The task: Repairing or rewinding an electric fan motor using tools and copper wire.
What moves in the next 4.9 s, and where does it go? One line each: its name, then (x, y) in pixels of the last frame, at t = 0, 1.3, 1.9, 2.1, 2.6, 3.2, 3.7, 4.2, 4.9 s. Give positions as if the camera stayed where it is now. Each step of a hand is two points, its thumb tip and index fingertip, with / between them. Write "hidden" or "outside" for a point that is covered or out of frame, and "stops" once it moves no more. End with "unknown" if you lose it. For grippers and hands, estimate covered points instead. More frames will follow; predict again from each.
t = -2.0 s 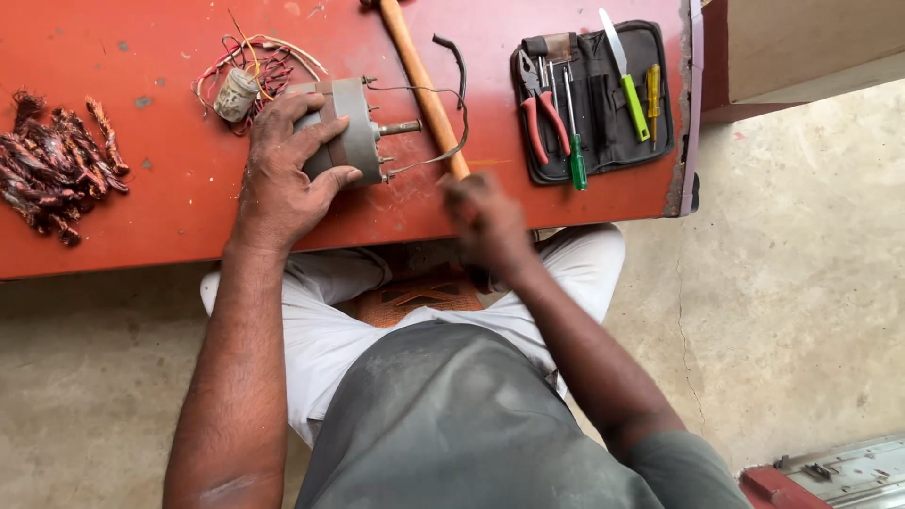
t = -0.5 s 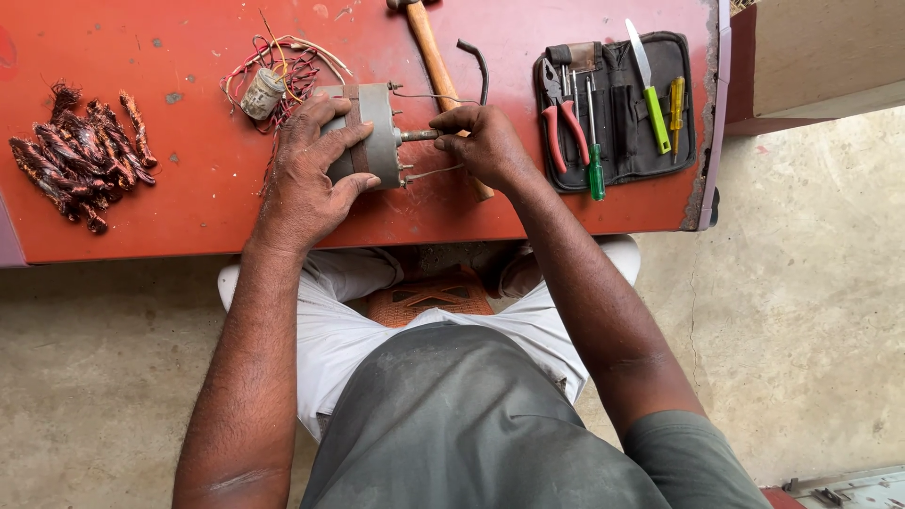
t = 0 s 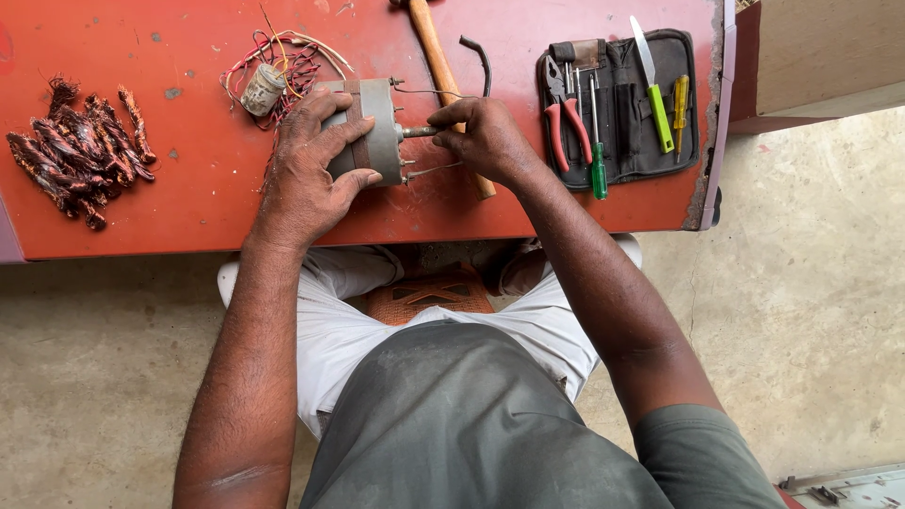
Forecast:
small metal shaft collar: hidden hidden hidden hidden (514, 146) (484, 161) (462, 144) (454, 138) (451, 137)
left hand: (378, 185)/(370, 124) (379, 185)/(373, 127) (380, 186)/(375, 128) (380, 189)/(374, 129) (383, 187)/(376, 130) (377, 191)/(370, 131) (417, 191)/(380, 140) (410, 192)/(323, 134) (407, 192)/(317, 116)
right hand: (436, 141)/(432, 123) (431, 145)/(430, 126) (424, 147)/(423, 128) (451, 140)/(452, 102) (513, 158)/(524, 133) (487, 167)/(488, 160) (453, 154)/(461, 147) (449, 148)/(458, 120) (454, 149)/(456, 128)

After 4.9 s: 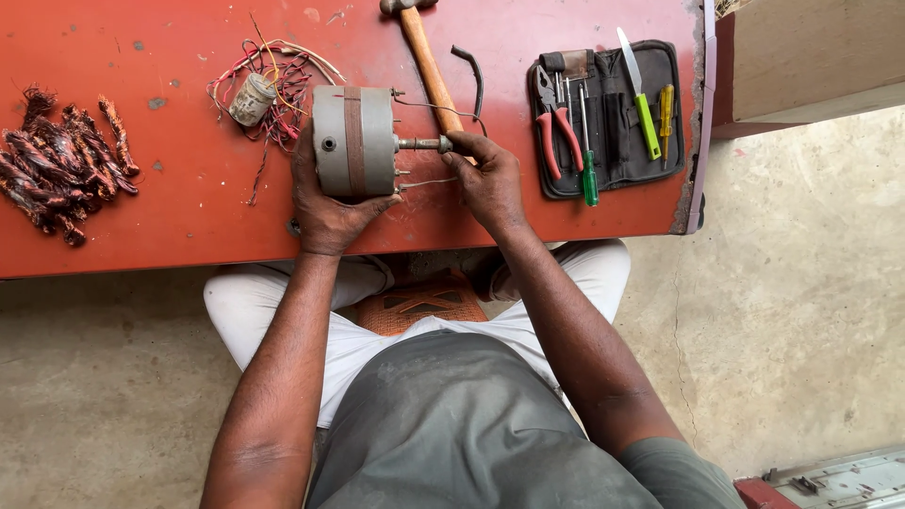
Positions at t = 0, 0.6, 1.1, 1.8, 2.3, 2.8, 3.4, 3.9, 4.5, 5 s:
small metal shaft collar: (444, 143) (445, 138) (445, 143) (438, 143) (438, 145) (436, 144) (439, 147) (432, 146) stops
left hand: (401, 198)/(312, 122) (421, 187)/(425, 165) (406, 155)/(421, 133) (412, 149)/(420, 138) (405, 147)/(417, 131) (410, 150)/(420, 134) (410, 147)/(423, 131) (411, 154)/(424, 138) stops

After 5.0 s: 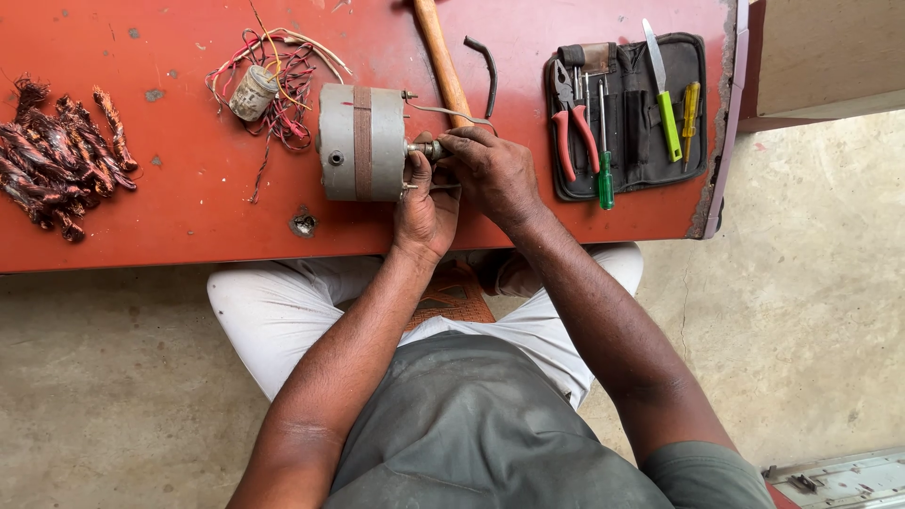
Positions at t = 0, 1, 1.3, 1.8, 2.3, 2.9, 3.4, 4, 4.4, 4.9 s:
right hand: (446, 162)/(443, 140) (444, 162)/(442, 140) (442, 168)/(440, 144) (441, 166)/(441, 145) (441, 166)/(441, 143) (445, 169)/(446, 134) (538, 278)/(541, 244) (569, 296)/(566, 288) (563, 305)/(561, 298) (558, 299)/(558, 280)

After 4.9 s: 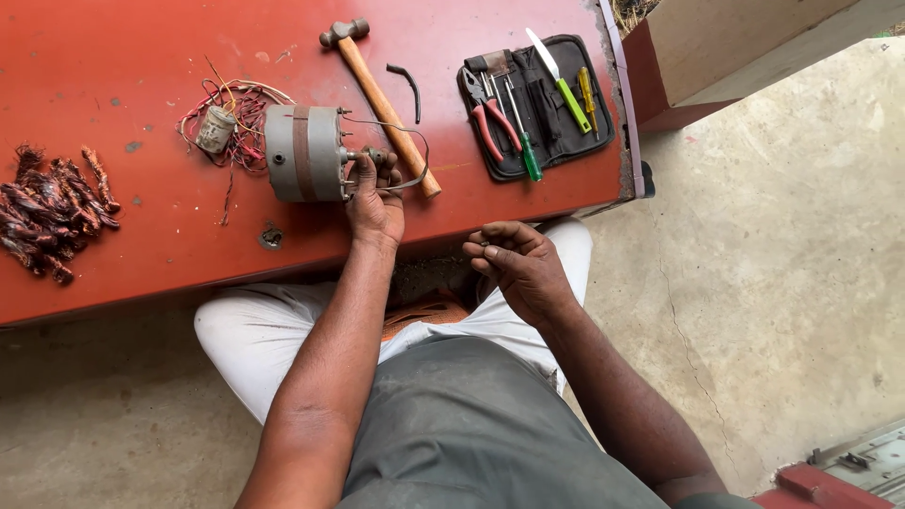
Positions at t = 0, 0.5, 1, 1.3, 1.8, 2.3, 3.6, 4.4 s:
grey cylindrical fan motor: (304, 153) (306, 154) (316, 154) (323, 152) stops
small set screw: (485, 245) (461, 227) hidden hidden hidden hidden hidden hidden
right hand: (491, 246)/(487, 230) (472, 227)/(465, 226) (396, 161)/(393, 154) (392, 159)/(390, 150) (386, 157)/(386, 151) (394, 160)/(400, 155) (397, 159)/(395, 151) (388, 160)/(397, 158)

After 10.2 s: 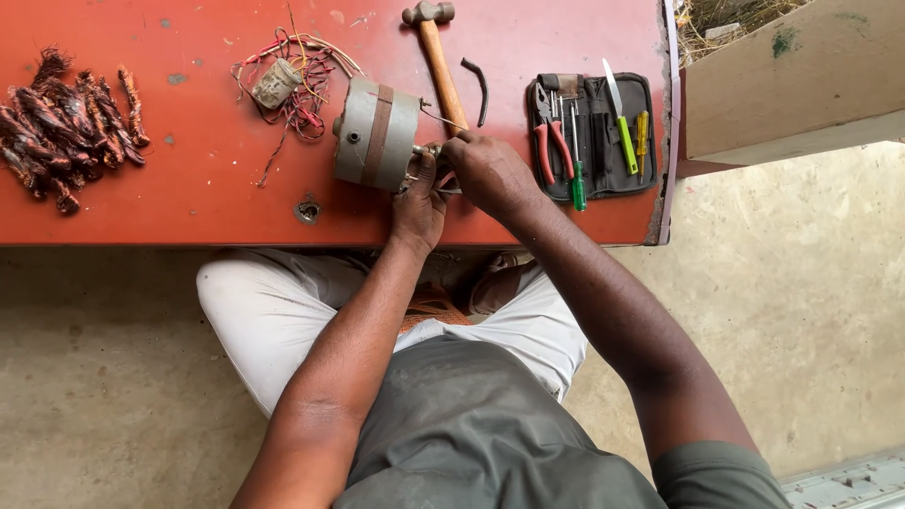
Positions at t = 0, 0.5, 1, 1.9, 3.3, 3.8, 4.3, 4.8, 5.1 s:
grey cylindrical fan motor: (378, 134) (385, 131) (381, 134) (367, 132) (361, 135) (356, 134) (356, 135) (356, 133) (363, 135)
small set screw: hidden hidden hidden hidden hidden hidden (461, 199) (456, 186) (434, 157)
left hand: (426, 158)/(436, 148) (429, 151)/(440, 144) (425, 158)/(443, 152) (415, 157)/(425, 149) (405, 157)/(421, 144) (404, 156)/(414, 142) (408, 158)/(416, 144) stops
right hand: (456, 159)/(455, 156) (449, 158)/(448, 153) (457, 162)/(452, 152) (439, 163)/(445, 151) (428, 166)/(434, 157) (441, 162)/(444, 149) (466, 204)/(465, 194) (464, 191)/(461, 182) (438, 165)/(438, 156)

